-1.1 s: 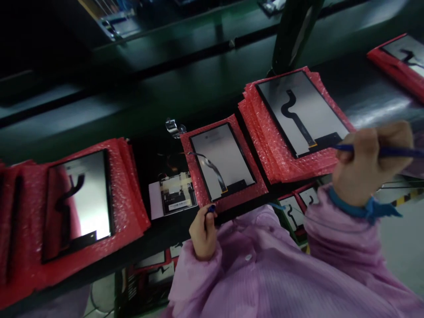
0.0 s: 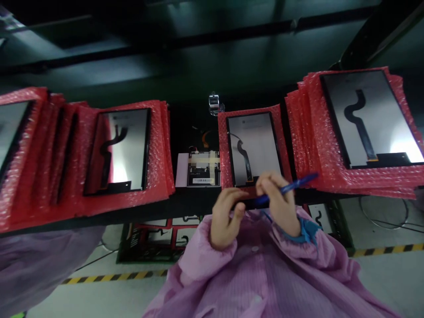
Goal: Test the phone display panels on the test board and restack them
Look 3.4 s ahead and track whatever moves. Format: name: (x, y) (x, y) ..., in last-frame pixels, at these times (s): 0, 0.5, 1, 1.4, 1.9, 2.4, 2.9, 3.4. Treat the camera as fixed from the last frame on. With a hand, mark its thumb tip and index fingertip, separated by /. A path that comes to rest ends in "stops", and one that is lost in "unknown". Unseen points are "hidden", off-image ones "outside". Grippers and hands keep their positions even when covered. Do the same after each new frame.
blue pen: (281, 191) (293, 148) stops
display panel with flex cable: (254, 148) (254, 148) (254, 148) (238, 145) (210, 148) (220, 151) (234, 139) (232, 141)
left hand: (239, 201)/(245, 199) (221, 183)/(219, 172) (234, 184)/(230, 166) (219, 167)/(223, 158) unknown
right hand: (265, 175)/(264, 187) (271, 172)/(274, 158) (273, 174)/(278, 160) (252, 207)/(253, 163) (209, 187)/(218, 158) (213, 194)/(207, 163) (224, 189)/(219, 160) (226, 188)/(218, 162)

